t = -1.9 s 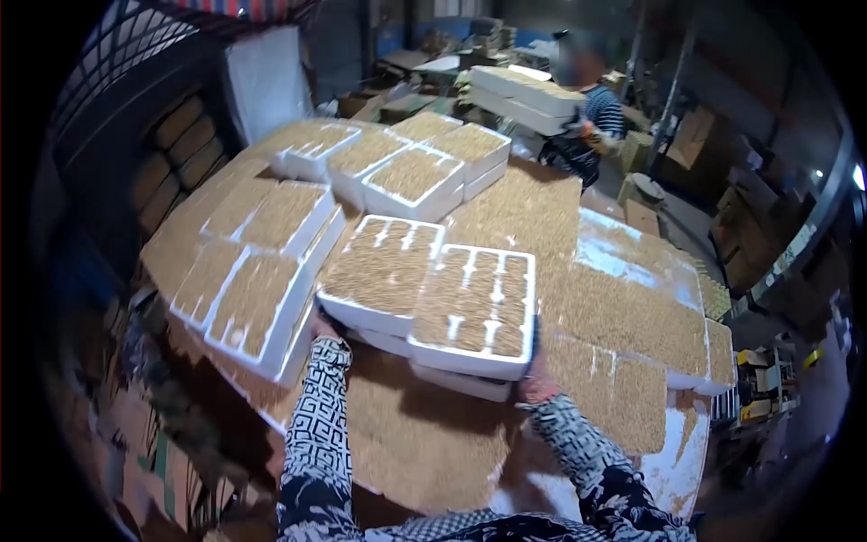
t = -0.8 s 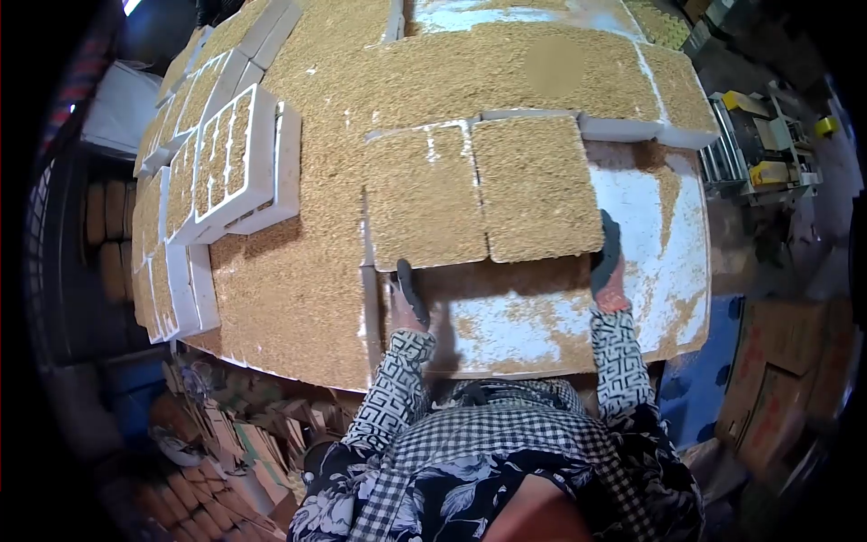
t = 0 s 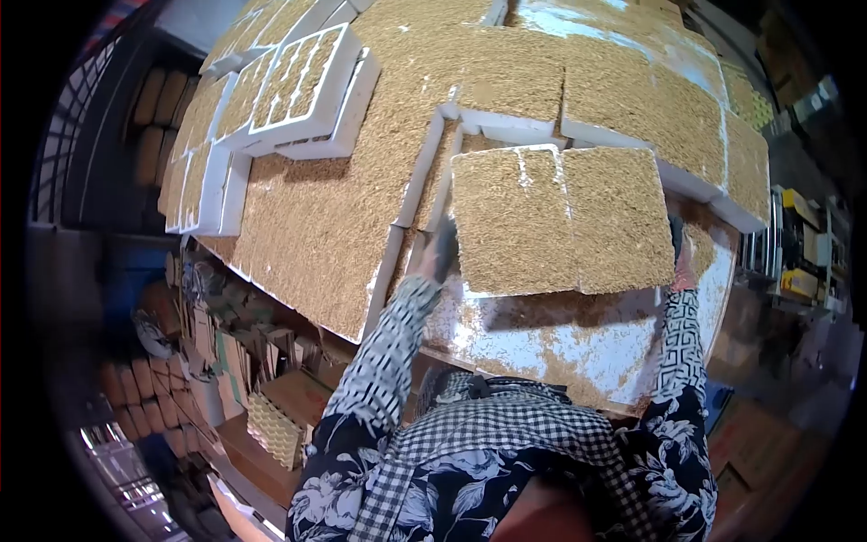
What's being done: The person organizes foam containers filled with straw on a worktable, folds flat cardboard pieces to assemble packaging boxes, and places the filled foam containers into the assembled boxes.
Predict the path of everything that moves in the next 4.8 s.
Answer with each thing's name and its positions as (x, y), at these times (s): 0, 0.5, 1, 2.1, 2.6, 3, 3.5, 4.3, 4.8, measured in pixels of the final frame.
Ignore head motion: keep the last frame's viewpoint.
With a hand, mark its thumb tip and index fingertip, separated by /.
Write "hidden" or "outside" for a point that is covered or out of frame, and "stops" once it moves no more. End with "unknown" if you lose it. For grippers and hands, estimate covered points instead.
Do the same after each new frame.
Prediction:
stack of husk-filled foam trays: (562, 220) (550, 309) (315, 251) (272, 202) stops
stack of husk-filled foam trays: (569, 84) (569, 84) (569, 84) (569, 84) (553, 89) (587, 96) (596, 200) (483, 158) (230, 86)
left hand: (439, 229)/(465, 232) (443, 285)/(459, 276) (236, 266)/(247, 252) (411, 284)/(418, 267) (481, 134)/(485, 134) (493, 128)/(492, 128) (500, 190)/(510, 192) (306, 186)/(326, 163) (212, 126)/(211, 121)
right hand: (680, 228)/(667, 218) (678, 311)/(669, 297) (458, 283)/(454, 262) (655, 358)/(679, 365) (682, 166)/(675, 156) (680, 98)/(666, 93) (693, 202)/(684, 195) (623, 258)/(592, 236) (268, 56)/(288, 47)

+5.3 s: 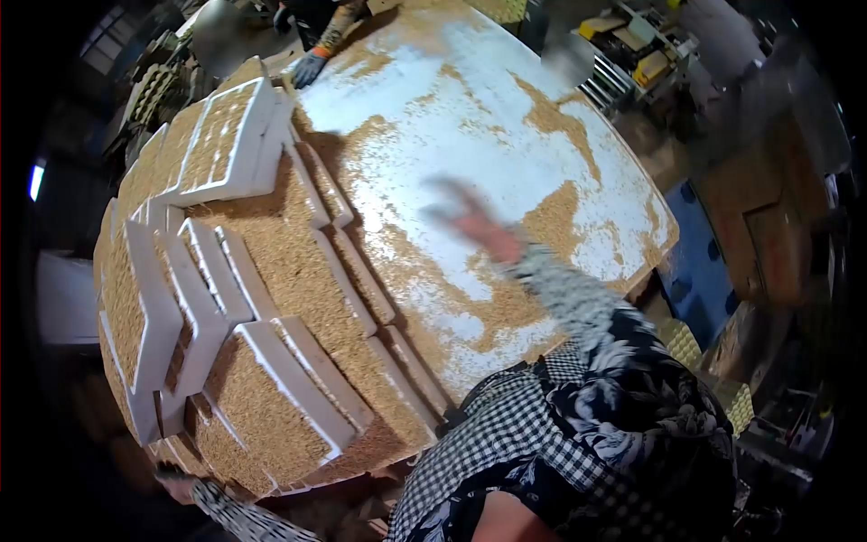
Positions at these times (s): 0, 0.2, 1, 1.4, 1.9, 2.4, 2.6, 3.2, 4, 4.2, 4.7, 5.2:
left hand: (166, 404)/(153, 403) (278, 426)/(247, 415) (463, 349)/(448, 335) (448, 328)/(419, 323) (462, 323)/(431, 321) (425, 326)/(407, 315) (456, 316)/(431, 306) (650, 326)/(654, 313) (700, 304)/(691, 300) (714, 278)/(706, 275) (698, 235)/(691, 237) (702, 245)/(696, 245)
right hand: (433, 218)/(439, 183) (650, 219)/(660, 204) (515, 280)/(489, 253) (510, 132)/(511, 112) (470, 254)/(434, 250) (736, 305)/(745, 294) (764, 405)/(775, 396) (726, 371)/(734, 359) (667, 428)/(661, 428) (667, 417)/(662, 416) (679, 401)/(672, 403) (678, 397)/(665, 403)

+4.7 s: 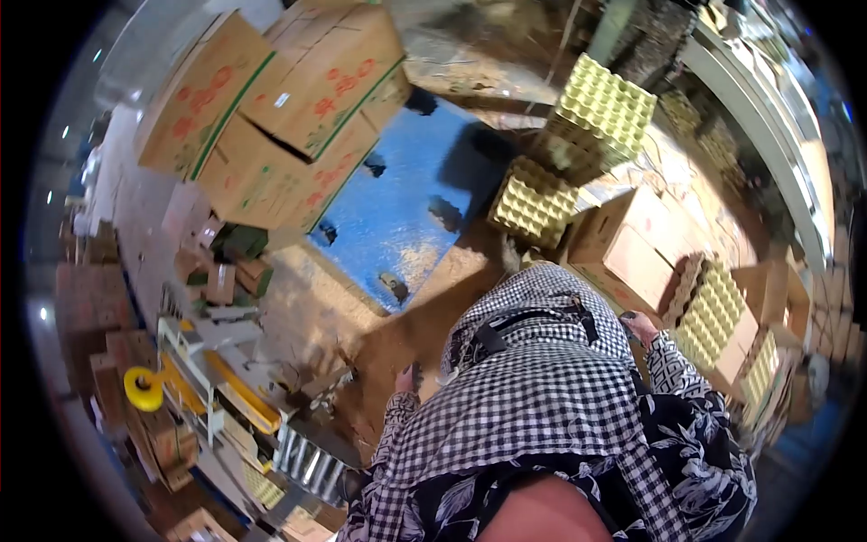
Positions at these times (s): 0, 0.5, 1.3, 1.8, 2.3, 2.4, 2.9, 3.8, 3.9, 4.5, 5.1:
yellow egg tray: (707, 312) (707, 312) (707, 312) (708, 301) (707, 307) (715, 317) (699, 292) (678, 288) (689, 290) (744, 314) (744, 312)
left hand: (416, 360)/(423, 363) (418, 330)/(423, 338) (565, 297)/(558, 293) (522, 342)/(528, 332) (551, 321)/(550, 316) (554, 319)/(553, 314) (572, 311)/(570, 307) (602, 260)/(598, 259) (609, 262)/(606, 263) (606, 275)/(598, 275) (647, 297)/(638, 294)
right hand: (620, 320)/(621, 321) (619, 345)/(622, 347) (699, 353)/(681, 352) (694, 316)/(681, 318) (697, 332)/(691, 325) (709, 344)/(702, 339) (695, 325)/(687, 319) (677, 323)/(671, 321) (691, 326)/(684, 323) (739, 343)/(738, 341) (741, 361)/(739, 361)

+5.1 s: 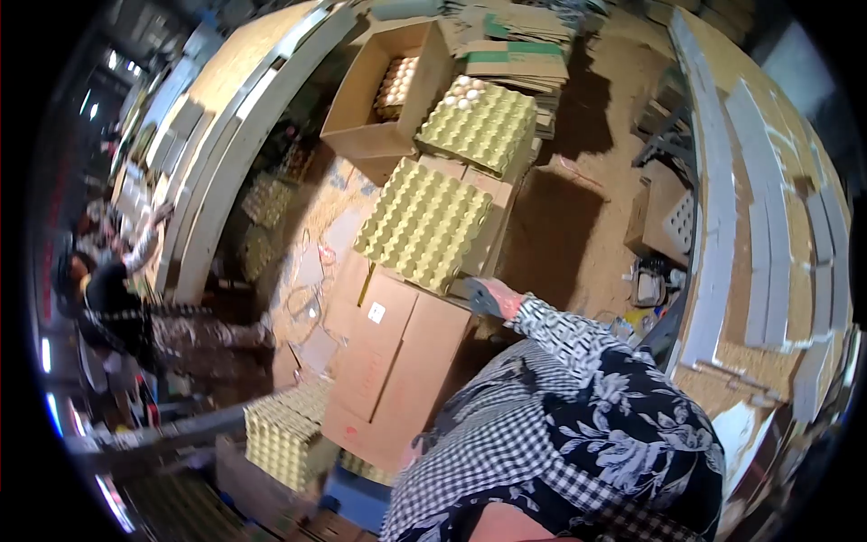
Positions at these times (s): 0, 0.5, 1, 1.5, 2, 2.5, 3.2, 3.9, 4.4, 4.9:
bunch of brown cardboard sheets: (522, 24) (522, 24) (522, 24) (522, 24) (533, 26) (531, 41) (540, 23) outside hidden hidden
grey cardboard sheets: hidden hidden hidden (532, 6) (532, 6) outside (549, 7) outside hidden hidden
left hand: (422, 438)/(424, 436) (498, 289)/(498, 289) (589, 106)/(589, 111) (542, 16)/(533, 27) (532, 15)/(518, 21) (530, 31)/(525, 38) (535, 9)/(537, 15) (651, 0)/(658, 8) (711, 36)/(717, 46) (578, 16)/(583, 19)
right hand: (470, 287)/(471, 289) (610, 289)/(603, 287) (651, 155)/(644, 154) (607, 42)/(607, 47) (546, 3)/(557, 0) (563, 0)/(563, 1) (569, 13)/(568, 14) (709, 6)/(714, 13) unknown

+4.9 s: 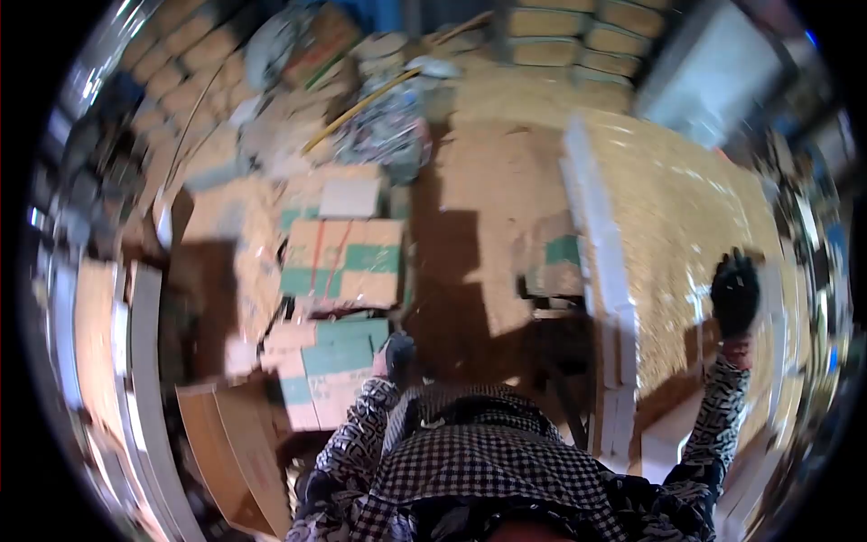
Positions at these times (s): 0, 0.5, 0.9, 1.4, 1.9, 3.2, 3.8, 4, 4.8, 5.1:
single grey cardboard sheet: (349, 196) (349, 196) (351, 199) (554, 42) hidden hidden hidden hidden (734, 387) (734, 387)
bundle of flattened green-striped boxes: (325, 373) (323, 378) (326, 382) (329, 381) (325, 376) (345, 395) (353, 411) (360, 409) outside outside
red plastic strapping: hidden hidden hidden hidden hidden (345, 312) (359, 334) hidden hidden hidden
left hand: (393, 342)/(404, 337) (331, 399)/(328, 425) (350, 399)/(347, 411) (344, 399)/(350, 400) (336, 391)/(337, 392) (355, 422)/(367, 412) (354, 442)/(361, 435) (351, 443)/(352, 438) outside outside
right hand: (742, 269)/(730, 255) (382, 204)/(388, 206) (369, 207)/(381, 208) (574, 76)/(579, 76) (575, 169)/(570, 168) (358, 344)/(358, 341) (363, 342)/(364, 339) (373, 334)/(373, 332) (348, 492)/(346, 489) outside

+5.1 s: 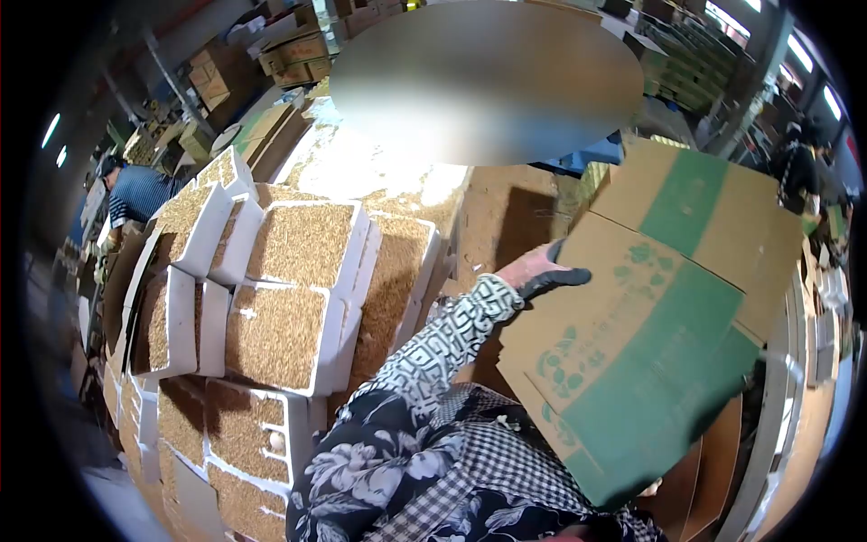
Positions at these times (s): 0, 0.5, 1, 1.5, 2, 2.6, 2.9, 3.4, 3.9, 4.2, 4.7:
bundle of flattened green-striped boxes: (650, 318) (523, 132) (460, 127) (458, 130) (422, 135) (418, 153) (415, 154) (433, 148) (503, 114) stops
red plastic strapping: hidden hidden (534, 148) (523, 159) (513, 170) (488, 249) (470, 215) (490, 224) (515, 186) (564, 246) (638, 489)
left hand: (590, 279)/(587, 246) (473, 101)/(459, 99) (424, 112)/(418, 113) (413, 123)/(402, 118) (378, 138)/(366, 133) (381, 136)/(371, 134) (385, 133)/(379, 132) (400, 129)/(391, 128) (507, 155)/(512, 151) (503, 144)/(506, 139) (513, 149)/(512, 136)
right hand: (627, 412)/(623, 404) (567, 232)/(561, 232) (523, 185)/(522, 188) (501, 144)/(499, 144) (498, 188)/(486, 177) (512, 233)/(512, 234) (456, 222)/(459, 223) (508, 216)/(511, 222) (526, 189)/(526, 188) (598, 259)/(590, 266) (693, 468)/(692, 481)

